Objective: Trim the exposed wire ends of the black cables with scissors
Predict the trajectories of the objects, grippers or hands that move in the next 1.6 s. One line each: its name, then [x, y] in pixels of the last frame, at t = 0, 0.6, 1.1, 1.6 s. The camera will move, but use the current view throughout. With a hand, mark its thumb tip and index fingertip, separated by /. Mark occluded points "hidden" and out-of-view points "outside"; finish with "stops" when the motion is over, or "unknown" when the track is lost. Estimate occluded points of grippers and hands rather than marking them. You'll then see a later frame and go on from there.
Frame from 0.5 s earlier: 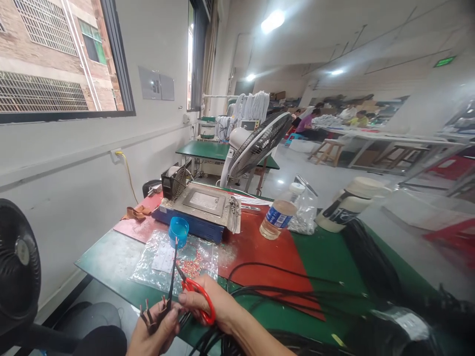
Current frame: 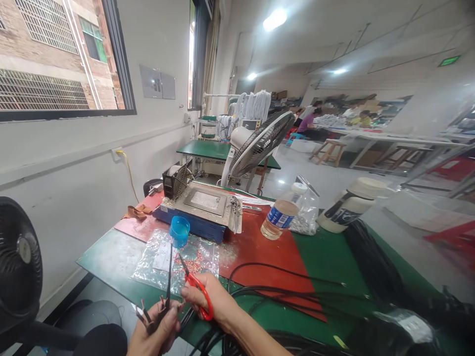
red-handled scissors: [195, 289] [184, 301] [185, 304] [182, 301]
bunch of black cables: [162, 315] [144, 318] stops
left hand: [177, 305]/[180, 305] [159, 294]/[162, 308] [159, 296]/[163, 294] [158, 296]/[161, 294]

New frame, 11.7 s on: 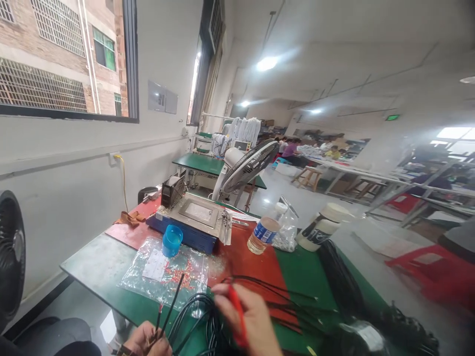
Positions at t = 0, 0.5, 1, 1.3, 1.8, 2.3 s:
red-handled scissors: [235, 305] [216, 301] [198, 297] [186, 295] [182, 302] [181, 302]
bunch of black cables: hidden hidden [142, 328] [147, 322] [138, 311] [144, 302]

